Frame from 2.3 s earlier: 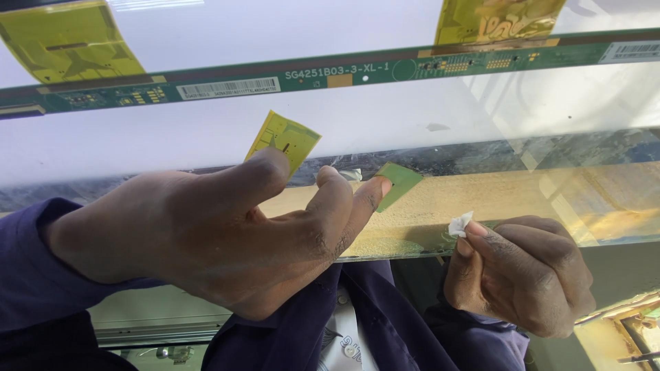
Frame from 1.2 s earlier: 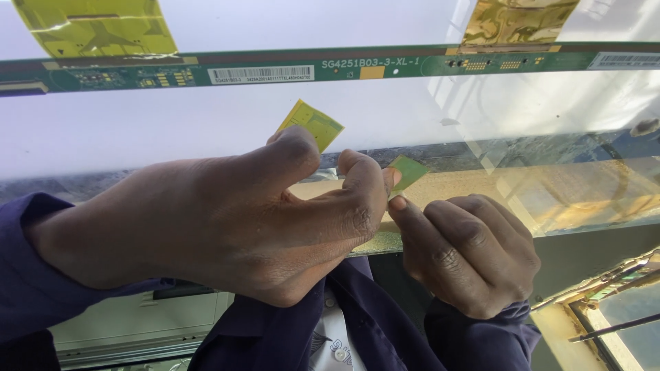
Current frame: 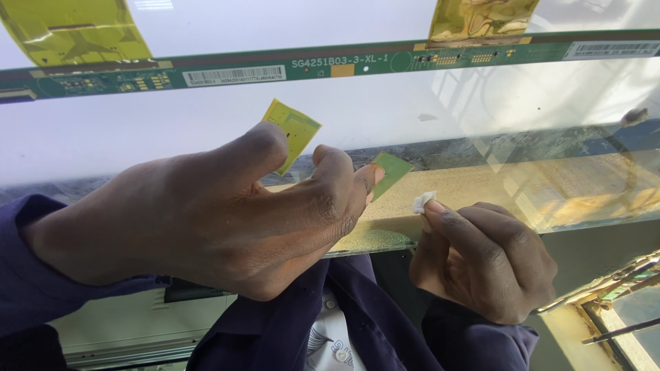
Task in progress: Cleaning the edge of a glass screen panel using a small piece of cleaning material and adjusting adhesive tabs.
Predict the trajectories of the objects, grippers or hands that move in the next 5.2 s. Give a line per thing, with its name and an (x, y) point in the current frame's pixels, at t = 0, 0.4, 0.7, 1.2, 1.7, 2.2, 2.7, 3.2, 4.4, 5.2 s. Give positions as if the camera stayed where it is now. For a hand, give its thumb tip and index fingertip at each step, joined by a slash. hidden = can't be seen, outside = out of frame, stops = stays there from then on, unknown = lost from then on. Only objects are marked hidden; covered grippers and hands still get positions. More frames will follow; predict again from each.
small white tissue wad: (424, 202) (436, 203) (436, 203) (409, 211) (390, 221) (381, 206) (385, 218) (393, 211) (382, 214) (378, 216)
left hand: (327, 155)/(374, 151) (333, 160)/(383, 152) (319, 153)/(373, 150) (337, 158)/(376, 150) (333, 157)/(359, 151) (341, 163)/(331, 159) (345, 165)/(357, 153) (341, 168)/(343, 163) (349, 175)/(337, 176) (352, 179)/(327, 179)
right hand: (444, 195)/(440, 208) (446, 204)/(456, 206) (448, 201)/(458, 208) (415, 203)/(425, 221) (397, 214)/(392, 226) (391, 207)/(384, 215) (395, 210)/(390, 222) (404, 209)/(402, 223) (392, 218)/(383, 224) (387, 229)/(380, 227)

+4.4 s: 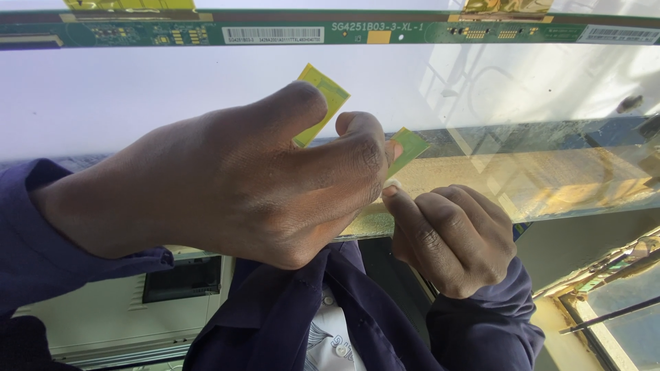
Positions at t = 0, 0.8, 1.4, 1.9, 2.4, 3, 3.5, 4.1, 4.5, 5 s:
small white tissue wad: (393, 185) (389, 187) (391, 184) (408, 176) (409, 159) (416, 148) (441, 147) (451, 153) (426, 140) (449, 153)
left hand: (370, 135)/(357, 136) (374, 138)/(347, 138) (370, 130)/(347, 138) (366, 135)/(380, 131) (366, 130)/(377, 125) (358, 130)/(386, 119) (356, 124)/(391, 112) (341, 108)/(399, 114) (352, 118)/(394, 113) (353, 123)/(396, 122)
right hand: (402, 190)/(395, 194) (397, 200)/(392, 197) (395, 201)/(393, 198) (423, 177)/(414, 189) (418, 163)/(418, 172) (426, 158)/(430, 165) (449, 152)/(449, 157) (458, 157)/(468, 160) (431, 143)/(440, 148) (460, 158)/(468, 158)

